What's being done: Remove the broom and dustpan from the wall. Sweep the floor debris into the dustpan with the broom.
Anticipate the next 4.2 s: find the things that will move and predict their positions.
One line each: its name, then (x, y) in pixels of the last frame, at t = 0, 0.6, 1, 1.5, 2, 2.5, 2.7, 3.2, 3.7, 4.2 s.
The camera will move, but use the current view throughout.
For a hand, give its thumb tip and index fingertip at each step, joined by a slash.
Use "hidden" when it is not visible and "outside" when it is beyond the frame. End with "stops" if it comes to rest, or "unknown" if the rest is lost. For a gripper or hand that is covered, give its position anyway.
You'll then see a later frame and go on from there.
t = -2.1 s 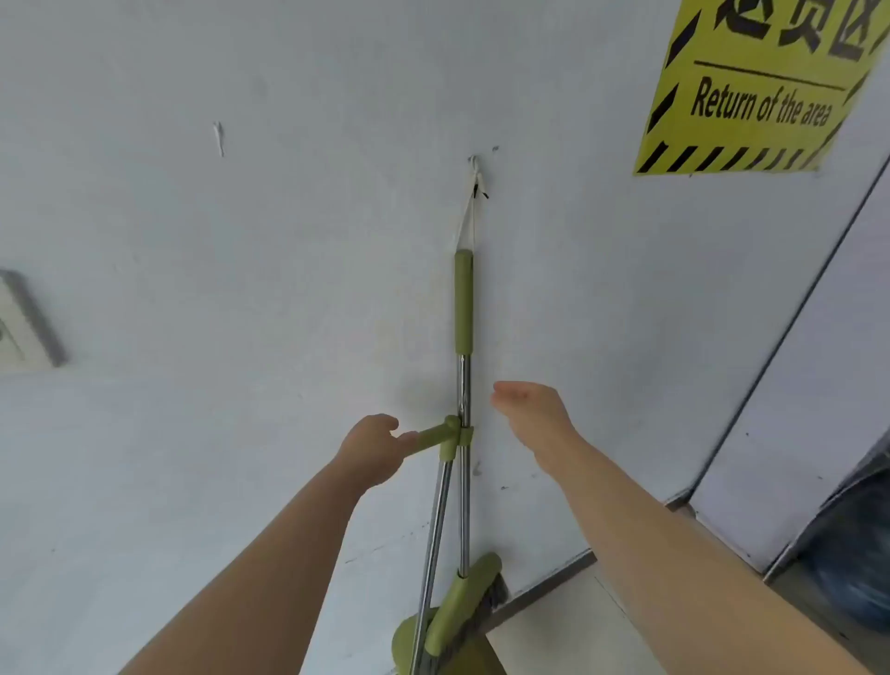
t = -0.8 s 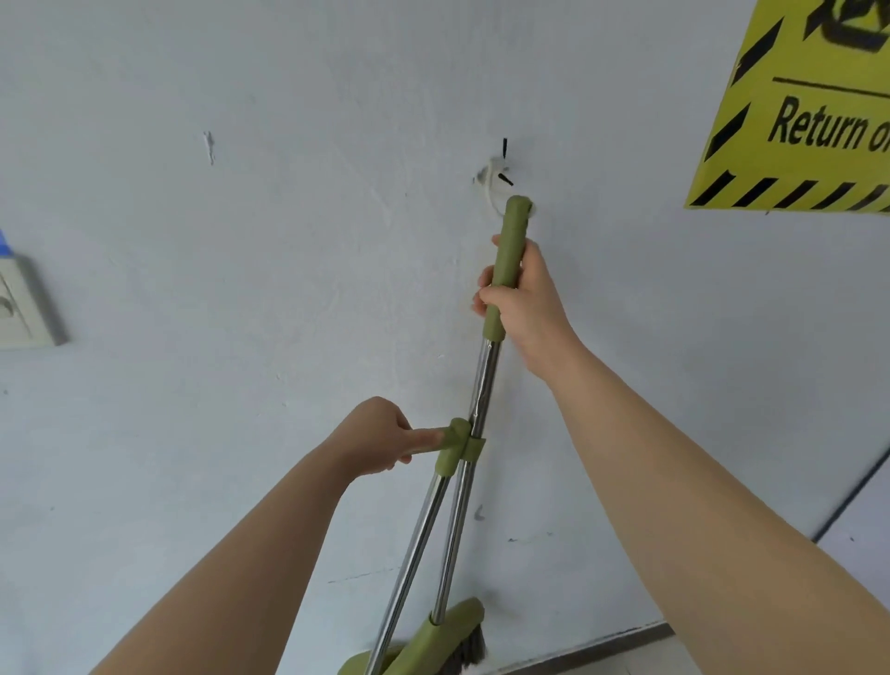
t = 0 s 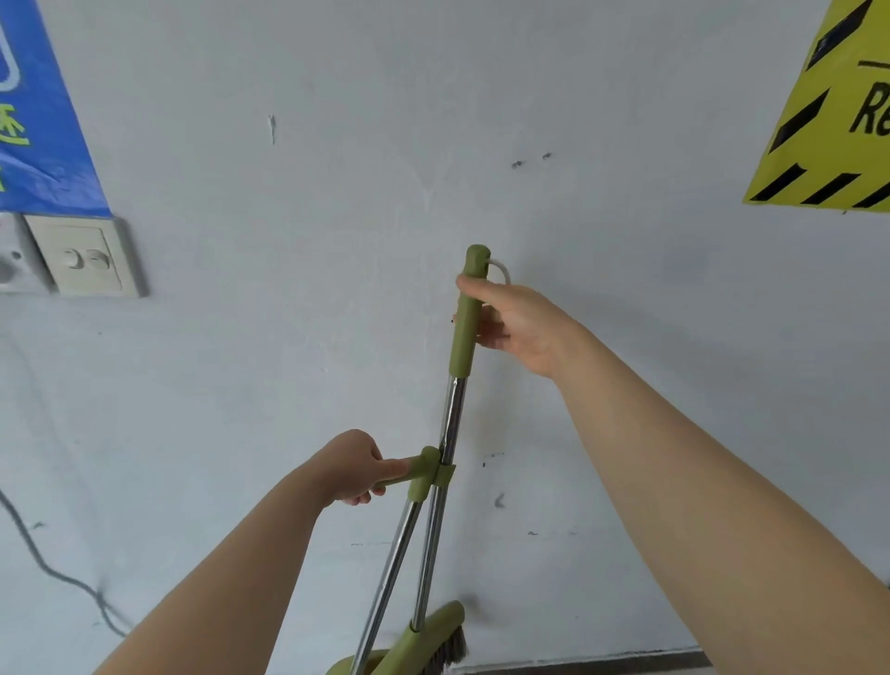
green broom with metal handle: (446, 459) (311, 570) outside outside outside outside outside outside hidden hidden
green long-handled dustpan: (373, 623) outside outside outside outside outside hidden hidden hidden hidden
left hand: (414, 459)/(381, 489) (286, 576)/(257, 633) outside outside outside unknown
right hand: (457, 288)/(457, 303) (301, 429)/(293, 453) (176, 504)/(186, 546) outside outside outside outside unknown

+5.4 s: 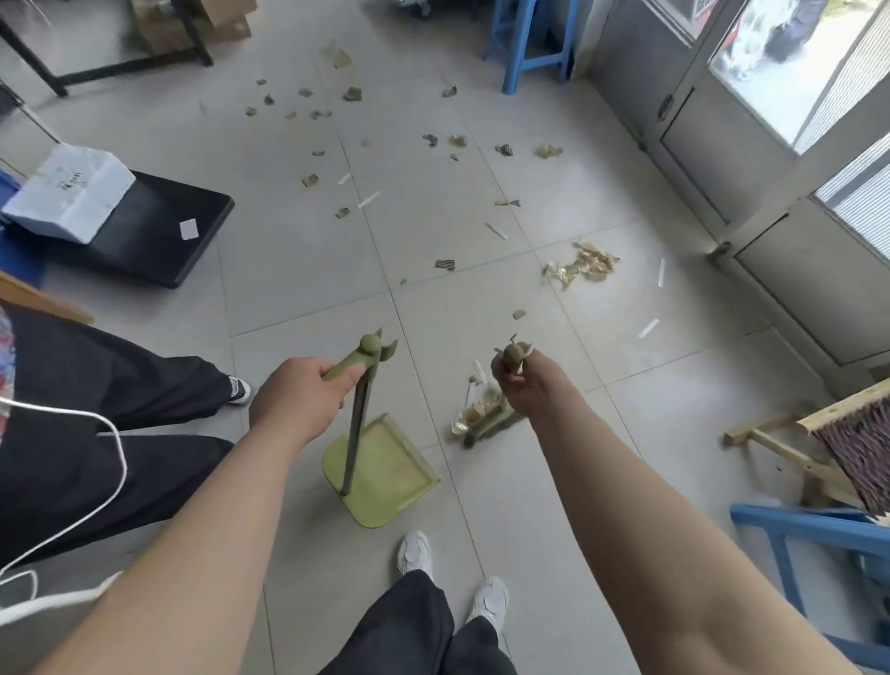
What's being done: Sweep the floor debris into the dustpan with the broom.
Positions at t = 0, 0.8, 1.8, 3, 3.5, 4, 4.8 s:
green broom with metal handle: (501, 411) (636, 397) (596, 294) hidden (721, 244) (729, 231) (636, 120)
green long-handled dustpan: (375, 465) (439, 408) (519, 350) (506, 310) (599, 261) (610, 199) (572, 136)
cardboard and tape scraps: (477, 415) (497, 313) (567, 257) hidden (465, 240) (465, 240) (539, 186)
left hand: (356, 358)/(335, 399) (444, 311)/(418, 348) (481, 267)/(469, 307) (476, 237)/(467, 272) (592, 183)/(572, 215) (605, 136)/(584, 161) (579, 77)/(560, 103)
right hand: (502, 365)/(518, 353) (675, 398)/(674, 395) (630, 283)/(634, 277) unknown

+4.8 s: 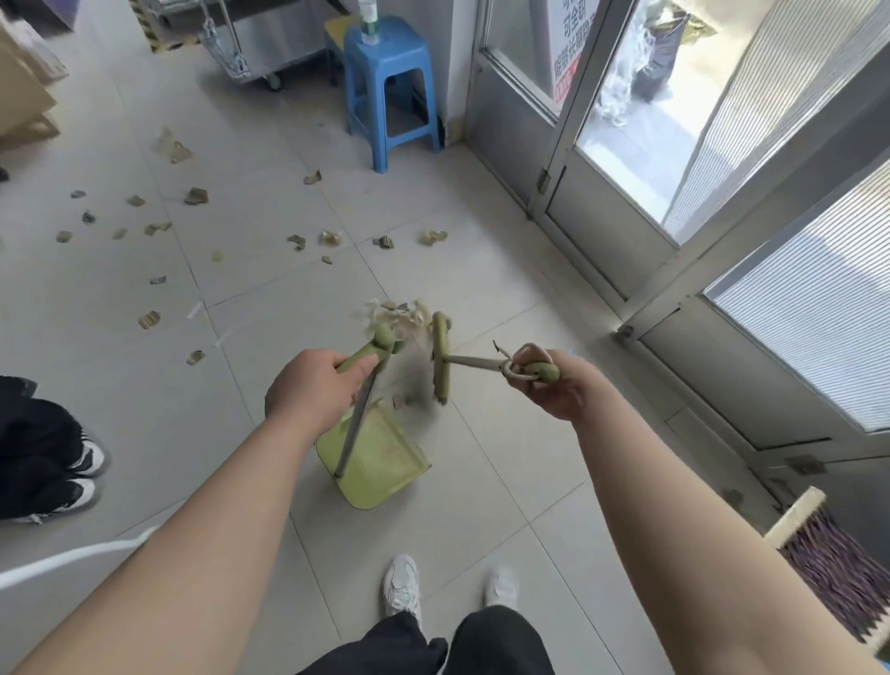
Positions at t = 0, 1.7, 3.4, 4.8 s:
green broom with metal handle: (470, 362) (432, 291) (164, 439) (330, 200)
green long-handled dustpan: (370, 448) (415, 402) (171, 613) (323, 325)
cardboard and tape scraps: (406, 341) (370, 314) (231, 439) (339, 217)
left hand: (369, 351)/(347, 394) (347, 338)/(351, 381) (68, 545)/(84, 602) (229, 280)/(247, 316)
right hand: (514, 364)/(519, 359) (451, 282)/(451, 275) (191, 393)/(197, 389) (365, 171)/(358, 161)

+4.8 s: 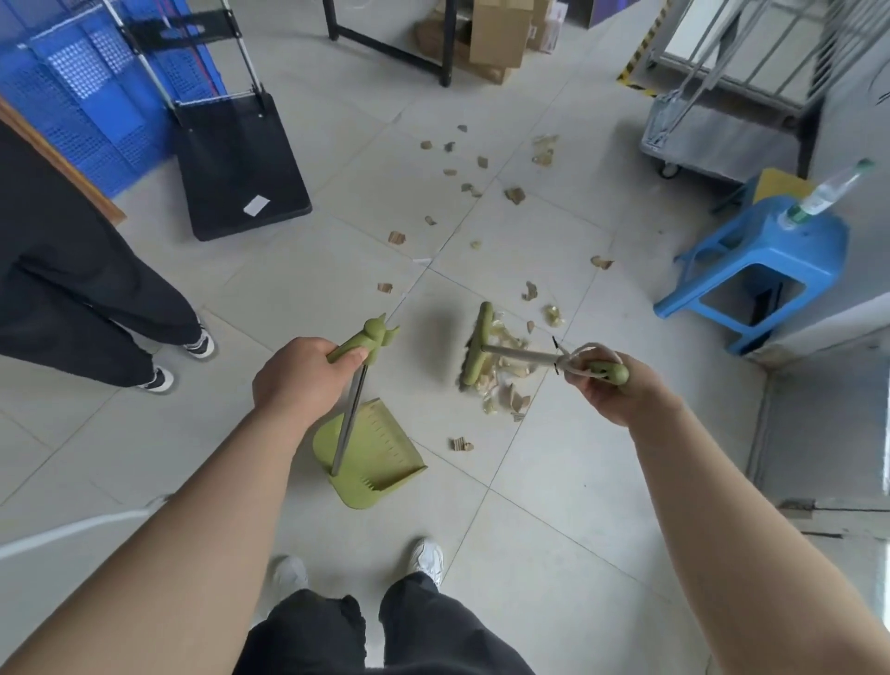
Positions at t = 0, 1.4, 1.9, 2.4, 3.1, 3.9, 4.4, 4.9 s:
green broom with metal handle: (517, 353) (499, 300) (464, 365) (477, 301) (708, 388) (668, 296) (730, 284) (648, 232)
green long-handled dustpan: (364, 450) (364, 285) (349, 285) (352, 288) (539, 305) (589, 291) (605, 250) (560, 201)
cardboard and tape scraps: (501, 379) (437, 249) (426, 243) (436, 246) (566, 255) (534, 295) (514, 293) (514, 293)
left hand: (355, 344)/(333, 378) (400, 229)/(368, 244) (392, 229)/(363, 244) (394, 223)/(362, 239) (572, 235)/(541, 253) (602, 211)/(569, 232) (614, 176)/(587, 197) (569, 133)/(542, 154)
right hand: (574, 366)/(577, 355) (521, 325)/(526, 310) (492, 360)/(494, 350) (506, 319)/(513, 313) (741, 391)/(741, 387) (690, 306)/(693, 300) (742, 293)/(745, 290) (647, 230)/(647, 231)

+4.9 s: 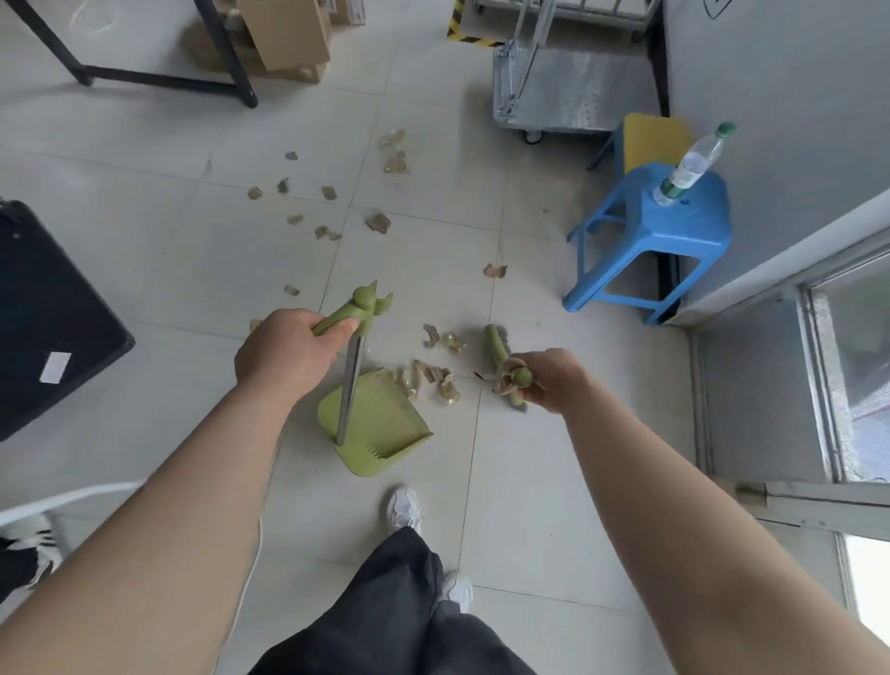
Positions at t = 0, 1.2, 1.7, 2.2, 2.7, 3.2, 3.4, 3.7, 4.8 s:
green broom with metal handle: (508, 370) (568, 220) (580, 167) (559, 149) (541, 80) (613, 41) (603, 34) (569, 35) (480, 140)
green long-handled dustpan: (370, 416) (464, 250) (489, 222) (466, 168) (446, 106) (494, 52) (504, 49) (499, 59) (479, 197)
left hand: (346, 313)/(322, 354) (407, 174)/(401, 218) (442, 138)/(433, 182) (420, 93)/(410, 134) (424, 27)/(415, 68) outside/(456, 27) outside/(463, 26) (446, 0)/(450, 37) (392, 151)/(417, 186)
right hand: (505, 376)/(507, 362) (572, 210)/(575, 210) (617, 165)/(619, 158) (562, 149)/(564, 140) (573, 86)/(572, 79) (616, 47)/(615, 32) (605, 40)/(604, 28) (571, 47)/(568, 31) (501, 112)/(502, 109)

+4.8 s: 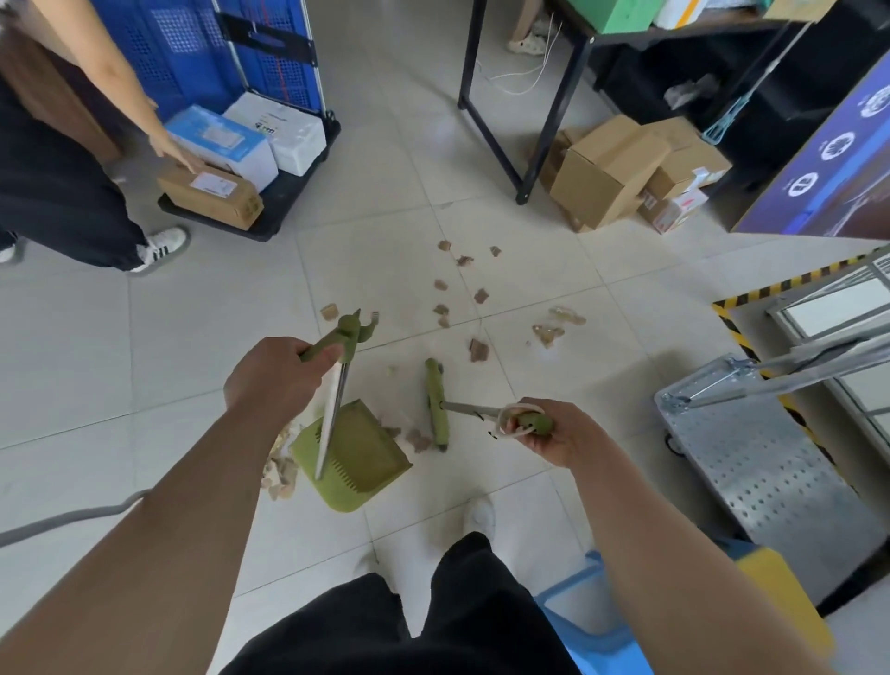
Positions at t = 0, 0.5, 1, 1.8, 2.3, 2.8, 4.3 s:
green broom with metal handle: (467, 409) (619, 352) (679, 300) (598, 284) (509, 315) (489, 311) (593, 168)
green long-handled dustpan: (349, 450) (476, 368) (566, 304) (515, 308) (425, 363) (407, 360) (539, 220)
cardboard and tape scraps: (281, 466) (281, 466) (281, 466) (281, 466) (281, 466) (321, 451) (393, 397)
left hand: (333, 340)/(314, 382) (464, 279)/(446, 314) (539, 236)/(524, 267) (481, 240)/(473, 273) (371, 287)/(367, 327) (367, 274)/(364, 316) (502, 168)/(502, 200)
right hand: (515, 412)/(513, 412) (640, 358)/(641, 356) (680, 295)/(680, 299) (606, 290)/(606, 291) (521, 311)/(523, 312) (537, 294)/(534, 300) (614, 165)/(613, 170)

